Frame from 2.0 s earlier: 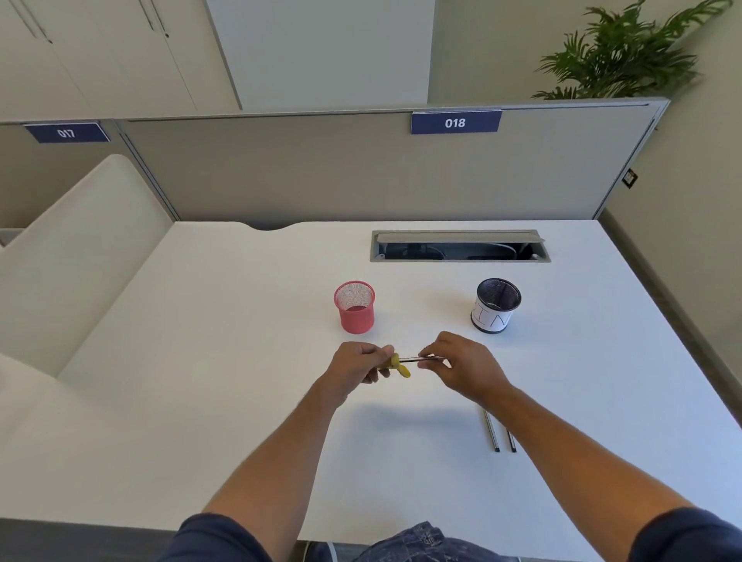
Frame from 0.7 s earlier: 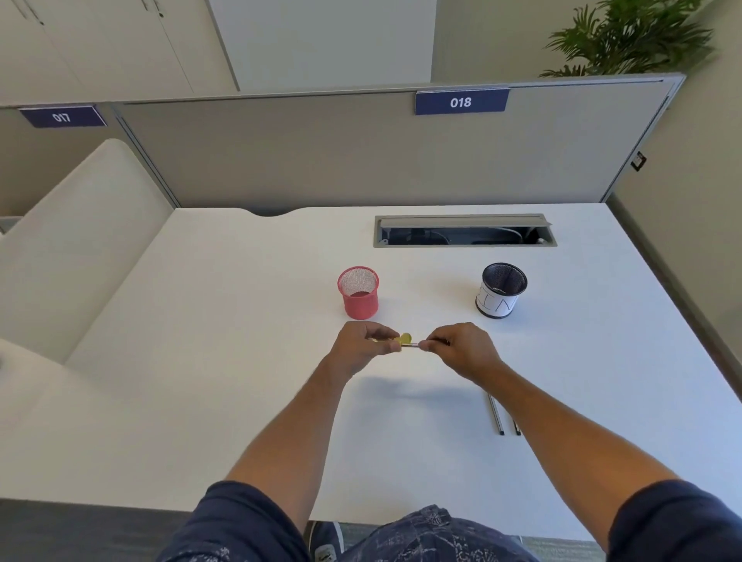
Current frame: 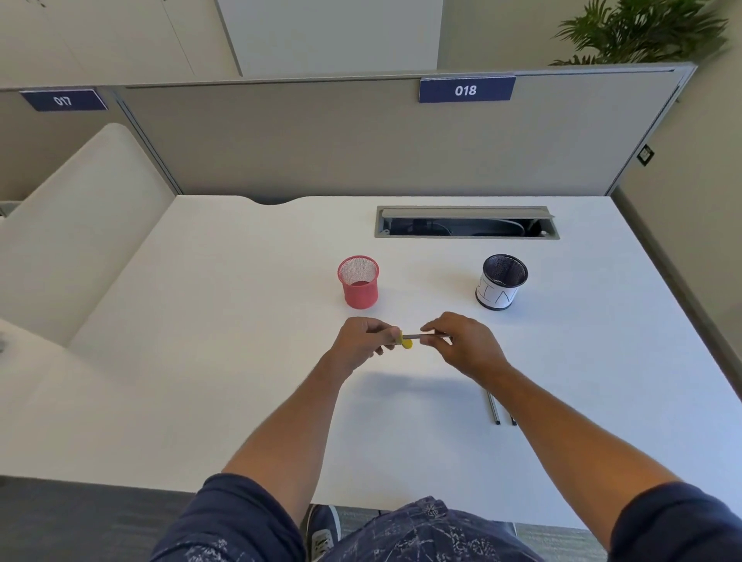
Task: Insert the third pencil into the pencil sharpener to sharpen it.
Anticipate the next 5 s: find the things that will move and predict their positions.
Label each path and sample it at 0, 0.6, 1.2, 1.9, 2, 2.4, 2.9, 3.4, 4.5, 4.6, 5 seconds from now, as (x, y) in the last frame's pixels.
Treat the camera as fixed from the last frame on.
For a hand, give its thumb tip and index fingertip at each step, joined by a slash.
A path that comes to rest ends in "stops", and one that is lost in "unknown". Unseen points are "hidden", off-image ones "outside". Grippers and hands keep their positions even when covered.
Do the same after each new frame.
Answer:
striped pencil: (429, 335) (431, 353) (428, 344) (432, 348) (428, 341) (427, 345) (430, 354) (431, 340) (424, 333) (424, 336) (423, 347)
left hand: (396, 331)/(396, 338) (400, 358)/(400, 340) (397, 338)/(396, 351) (398, 345)/(397, 348) (395, 335)/(397, 348) (400, 347)/(399, 342) (400, 352)/(400, 339) (394, 338)/(395, 345) (393, 324)/(393, 343) (394, 328)/(394, 346) (396, 351)/(395, 336)
right hand: (424, 339)/(424, 336) (425, 346)/(426, 365) (425, 345)/(429, 344) (425, 355)/(426, 352) (424, 345)/(425, 341) (421, 343)/(427, 351) (420, 347)/(425, 367) (424, 345)/(423, 340) (421, 339)/(419, 331) (420, 338)/(423, 335) (416, 341)/(420, 355)

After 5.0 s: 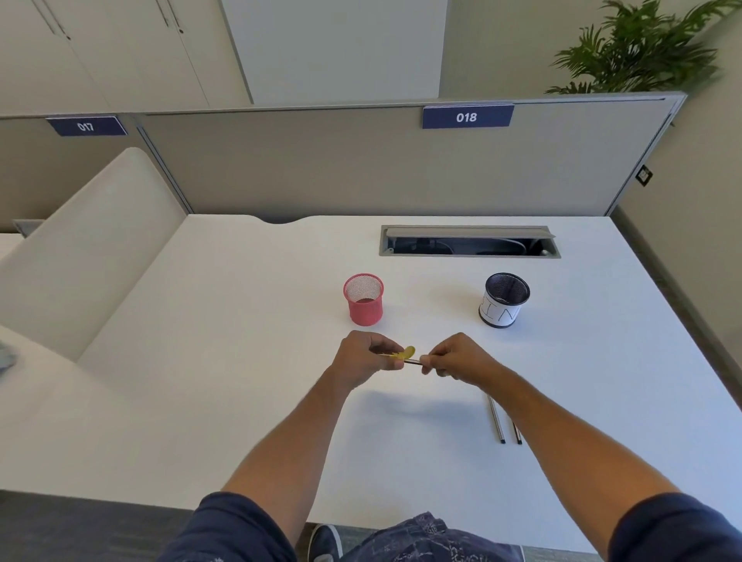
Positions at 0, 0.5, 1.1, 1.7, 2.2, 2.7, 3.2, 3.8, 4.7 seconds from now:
striped pencil: (428, 364) (432, 354) (430, 366) (432, 355) (428, 356) (430, 369) (435, 358) (437, 366) (441, 371)
left hand: (401, 368)/(400, 353) (401, 345)/(401, 359) (405, 368)/(403, 355) (400, 353)/(400, 359) (401, 361)/(400, 351) (406, 365)/(404, 358) (406, 356)/(406, 355) (412, 363)/(410, 354) (410, 372)/(412, 355)
right hand: (421, 358)/(425, 372) (424, 357)/(426, 357) (421, 361)/(427, 376) (423, 357)/(422, 355) (423, 352)/(425, 363) (424, 377)/(426, 373) (431, 349)/(434, 359) (430, 374)/(434, 372) (430, 363)/(435, 385)

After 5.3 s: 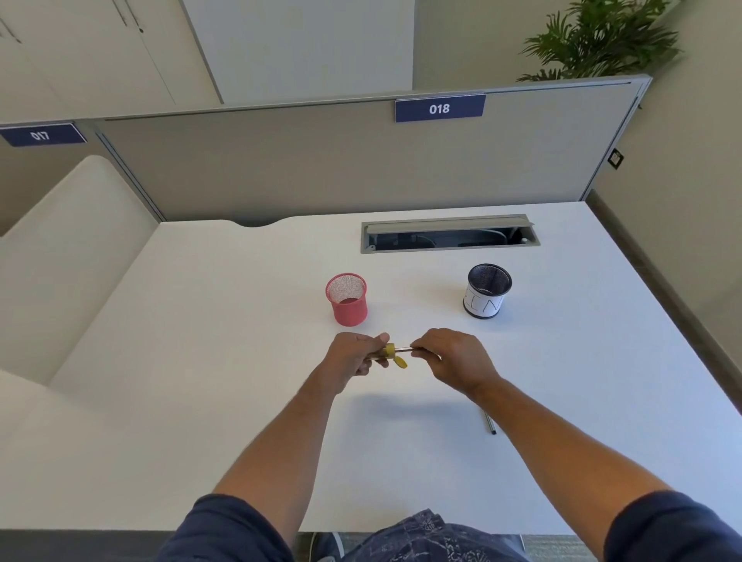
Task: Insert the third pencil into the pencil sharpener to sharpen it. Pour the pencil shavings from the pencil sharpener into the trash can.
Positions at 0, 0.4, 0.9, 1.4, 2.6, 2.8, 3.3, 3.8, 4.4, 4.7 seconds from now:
striped pencil: (417, 348) (422, 360) (422, 351) (420, 356) (419, 364) (420, 361) (418, 365) (463, 371) (462, 387) (462, 389)
left hand: (387, 336)/(387, 356) (398, 363)/(396, 353) (392, 341)/(393, 354) (395, 357)/(393, 350) (391, 366)/(390, 349) (396, 363)/(393, 354) (394, 369)/(393, 354) (393, 368)/(390, 357) (398, 370)/(394, 358) (401, 363)/(397, 354)
right hand: (417, 350)/(415, 349) (418, 358)/(418, 364) (417, 354)/(416, 351) (413, 352)/(416, 363) (410, 356)/(414, 374) (410, 367)/(413, 361) (404, 357)/(409, 374) (450, 368)/(455, 374) (456, 376)/(462, 382) (416, 348)/(416, 341)

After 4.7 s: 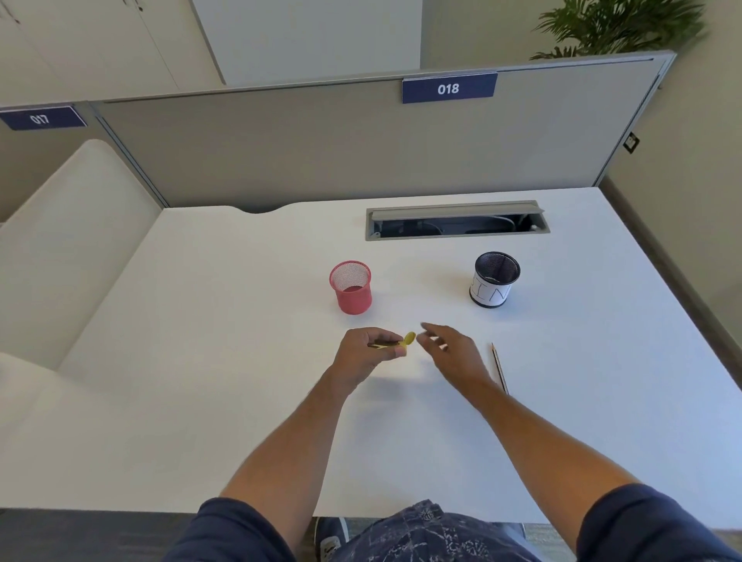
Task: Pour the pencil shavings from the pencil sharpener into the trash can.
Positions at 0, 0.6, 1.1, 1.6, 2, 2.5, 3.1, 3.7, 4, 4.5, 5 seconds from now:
yellow pencil sharpener body: (390, 344) (394, 331) (402, 324) (448, 276) (485, 252) (494, 251) (481, 249) (493, 247) (490, 245) stops
yellow sharpener cap: (407, 340) (401, 330) (417, 324) (462, 277) (500, 254) (500, 253) (503, 261) (514, 250) stops
left hand: (404, 352)/(400, 342) (397, 331)/(399, 333) (413, 329)/(412, 321) (460, 280)/(458, 272) (496, 253)/(495, 251) (492, 249)/(495, 256) (483, 253)/(486, 247) (503, 260)/(493, 253) (499, 258)/(491, 254) (495, 259)/(490, 252) (493, 259)/(490, 252)
right hand: (420, 337)/(421, 330) (405, 335)/(402, 329) (415, 314)/(416, 326) (469, 271)/(464, 274) (504, 251)/(499, 250) (505, 249)/(500, 252) (505, 254)/(507, 263) (508, 254)/(513, 248) stops

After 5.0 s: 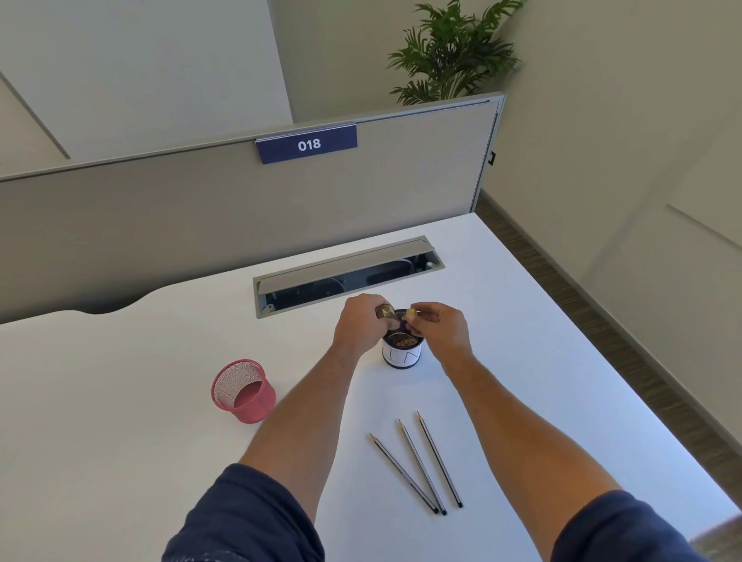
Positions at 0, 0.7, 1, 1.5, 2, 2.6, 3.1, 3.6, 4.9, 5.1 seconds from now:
left hand: (396, 325)/(391, 316) (398, 324)/(393, 316) (398, 325)/(392, 316) (395, 322)/(392, 313) (396, 320)/(391, 312) (381, 315)/(380, 308) (375, 321)/(381, 305) (381, 321)/(382, 307) (375, 318)/(380, 312) (374, 316)/(379, 309)
right hand: (410, 320)/(412, 311) (410, 320)/(412, 312) (408, 321)/(410, 312) (410, 323)/(414, 315) (408, 321)/(411, 313) (411, 318)/(411, 307) (429, 312)/(426, 304) (415, 315)/(418, 303) (409, 315)/(408, 302) (415, 311)/(416, 299)

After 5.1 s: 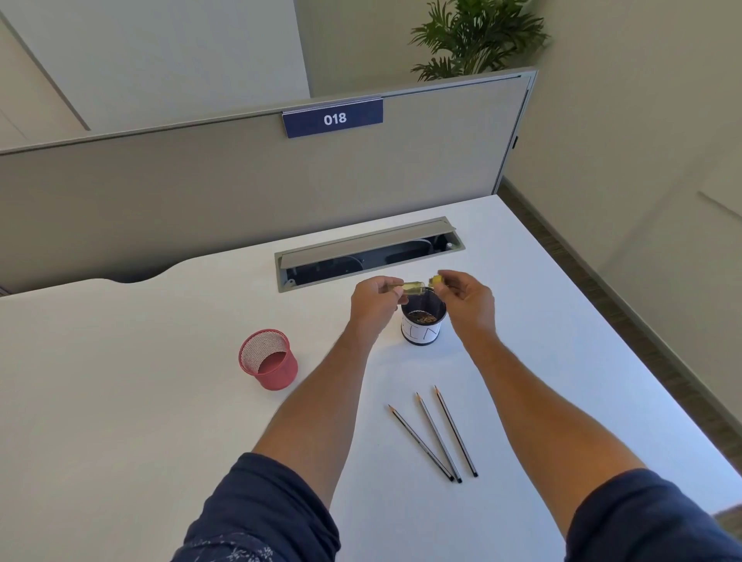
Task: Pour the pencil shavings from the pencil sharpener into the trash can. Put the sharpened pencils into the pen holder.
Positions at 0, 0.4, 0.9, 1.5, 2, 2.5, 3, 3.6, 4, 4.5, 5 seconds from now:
yellow pencil sharpener body: (408, 287) (408, 287) (408, 288) (389, 317) (359, 357) (341, 378) (348, 461) (349, 474) (351, 470) (353, 465) hidden
yellow sharpener cap: (436, 282) (442, 280) (426, 287) (401, 313) (369, 351) (349, 370) (341, 437) (346, 447) (348, 447) (352, 446) hidden
striped pencil: (421, 443) (421, 443) (421, 443) (421, 443) (421, 443) (421, 443) (421, 443) (421, 443) (421, 443) (428, 458) (395, 416)
striped pencil: (438, 437) (438, 437) (438, 437) (438, 437) (438, 437) (438, 437) (438, 437) (438, 437) (438, 437) (437, 443) (424, 429)
striped pencil: (456, 431) (456, 431) (456, 431) (456, 431) (456, 431) (456, 431) (456, 431) (456, 431) (431, 433) hidden hidden
left hand: (397, 292)/(402, 285) (396, 292)/(401, 285) (394, 292)/(398, 285) (378, 323)/(385, 321) (349, 365)/(356, 359) (333, 384)/(340, 380) (340, 462)/(340, 477) (354, 471)/(339, 479) (394, 424)/(372, 448) (411, 430)/(403, 432) (389, 398)/(390, 404)
right hand: (439, 287)/(439, 276) (443, 286)/(444, 276) (430, 292)/(430, 281) (407, 312)/(404, 311) (369, 340)/(378, 355) (340, 358)/(352, 371) (338, 446)/(346, 433) (347, 450)/(354, 444) (407, 408)/(409, 408) (430, 425)/(437, 424) (402, 407)/(417, 407)

